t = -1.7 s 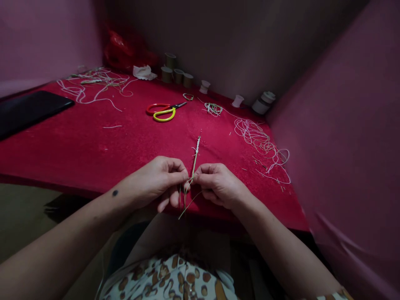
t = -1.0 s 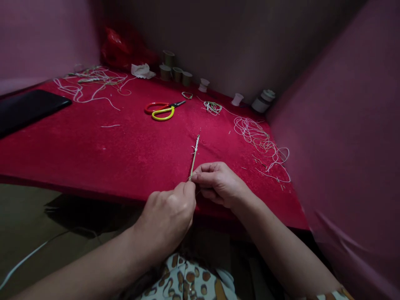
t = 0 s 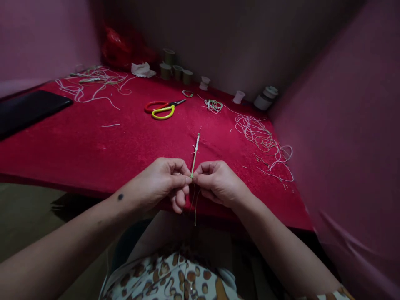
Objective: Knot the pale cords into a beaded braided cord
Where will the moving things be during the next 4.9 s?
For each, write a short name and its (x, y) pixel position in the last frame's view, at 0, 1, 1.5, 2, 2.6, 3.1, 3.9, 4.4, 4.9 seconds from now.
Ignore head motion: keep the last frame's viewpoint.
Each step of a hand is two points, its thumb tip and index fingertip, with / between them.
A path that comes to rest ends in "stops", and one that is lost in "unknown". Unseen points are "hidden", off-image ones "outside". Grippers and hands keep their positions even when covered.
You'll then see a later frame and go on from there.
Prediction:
left hand: (195, 180)/(190, 182) (197, 177)/(192, 182) (194, 175)/(189, 179) (195, 177)/(190, 180) (192, 176)/(187, 183) (183, 175)/(181, 181) (195, 224)/(193, 234) (192, 180)/(185, 186) (191, 177)/(184, 188)
right hand: (190, 178)/(197, 180) (184, 240)/(182, 247) (188, 192)/(185, 192) (243, 177)/(240, 183) (191, 176)/(197, 183) (189, 179)/(196, 184) (188, 180)/(194, 183) (189, 181)/(195, 183) (194, 183)/(193, 184)

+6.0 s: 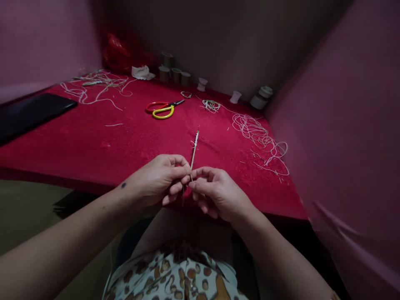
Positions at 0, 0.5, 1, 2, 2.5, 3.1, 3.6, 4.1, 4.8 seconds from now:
left hand: (193, 170)/(188, 176) (193, 172)/(188, 174) (191, 171)/(186, 178) (186, 184)/(186, 189) unknown
right hand: (187, 181)/(189, 181) (238, 170)/(231, 162) (189, 173)/(197, 176) (187, 172)/(191, 176) (191, 173)/(196, 175) (192, 177)/(194, 177) (197, 175)/(197, 182) (193, 204)/(193, 209) (223, 167)/(215, 160)

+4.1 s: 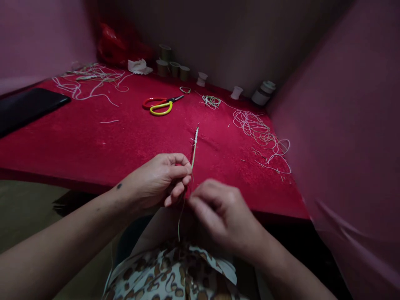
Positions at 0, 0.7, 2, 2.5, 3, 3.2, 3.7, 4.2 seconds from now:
left hand: (195, 170)/(191, 173) (195, 170)/(188, 176) (187, 170)/(183, 178) (187, 184)/(185, 192) (187, 184)/(187, 191) (188, 171)/(188, 177) (190, 171)/(185, 177) (192, 172)/(188, 182)
right hand: (192, 204)/(192, 210) (223, 165)/(215, 158) (184, 172)/(194, 175) (184, 171)/(188, 174) (186, 173)/(191, 175) (186, 172)/(192, 175) (188, 174)/(193, 175) (195, 185)/(194, 193)

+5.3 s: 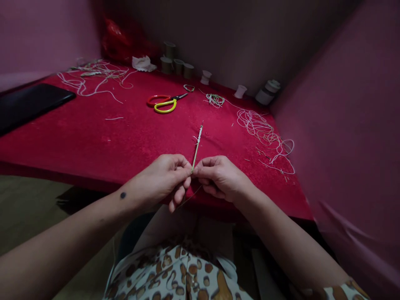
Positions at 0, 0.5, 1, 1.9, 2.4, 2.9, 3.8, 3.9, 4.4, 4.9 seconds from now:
left hand: (193, 169)/(191, 178) (192, 171)/(189, 181) (187, 168)/(183, 175) (193, 173)/(190, 183) (192, 183)/(189, 188) (198, 200)/(193, 210) (197, 172)/(190, 180) (197, 171)/(189, 180) (199, 171)/(194, 175) (197, 169)/(190, 177)
right hand: (192, 173)/(201, 177) (190, 172)/(199, 175) (192, 174)/(201, 175) (190, 171)/(202, 174) (192, 173)/(197, 175) (191, 173)/(196, 176) (200, 176)/(198, 180) (202, 177)/(201, 184) (192, 232)/(194, 241) (191, 170)/(198, 176)

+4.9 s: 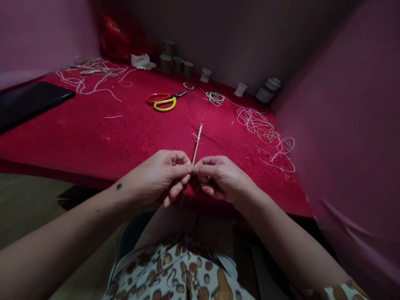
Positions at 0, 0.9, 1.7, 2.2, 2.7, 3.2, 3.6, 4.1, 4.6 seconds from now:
left hand: (197, 167)/(189, 175) (187, 171)/(183, 177) (190, 190)/(189, 197) (191, 172)/(189, 178) (192, 169)/(188, 178) (196, 167)/(192, 176) (196, 166)/(192, 176) (191, 170)/(190, 179) (191, 170)/(186, 184)
right hand: (190, 168)/(198, 174) (188, 170)/(196, 171) (188, 171)/(195, 171) (189, 173)/(194, 174) (196, 173)/(196, 178) (183, 238)/(185, 245) (191, 174)/(189, 180) (188, 172)/(199, 177) (190, 171)/(198, 174)

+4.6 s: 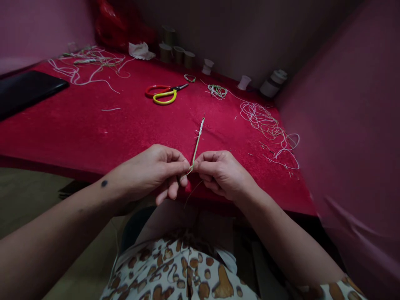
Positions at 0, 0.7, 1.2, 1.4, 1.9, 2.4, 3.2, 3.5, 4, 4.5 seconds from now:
left hand: (193, 167)/(187, 180) (190, 166)/(187, 175) (188, 186)/(186, 191) (192, 191)/(190, 195) (188, 165)/(189, 167) (192, 169)/(189, 174) (197, 166)/(192, 173) (198, 166)/(192, 173) (191, 168)/(190, 174) (195, 167)/(189, 174)
right hand: (192, 167)/(200, 170) (192, 168)/(200, 170) (191, 169)/(198, 173) (190, 166)/(196, 171) (191, 168)/(197, 171) (194, 172)/(196, 175) (197, 210)/(191, 210) (195, 173)/(192, 172) (189, 168)/(197, 172) (237, 155)/(228, 157)

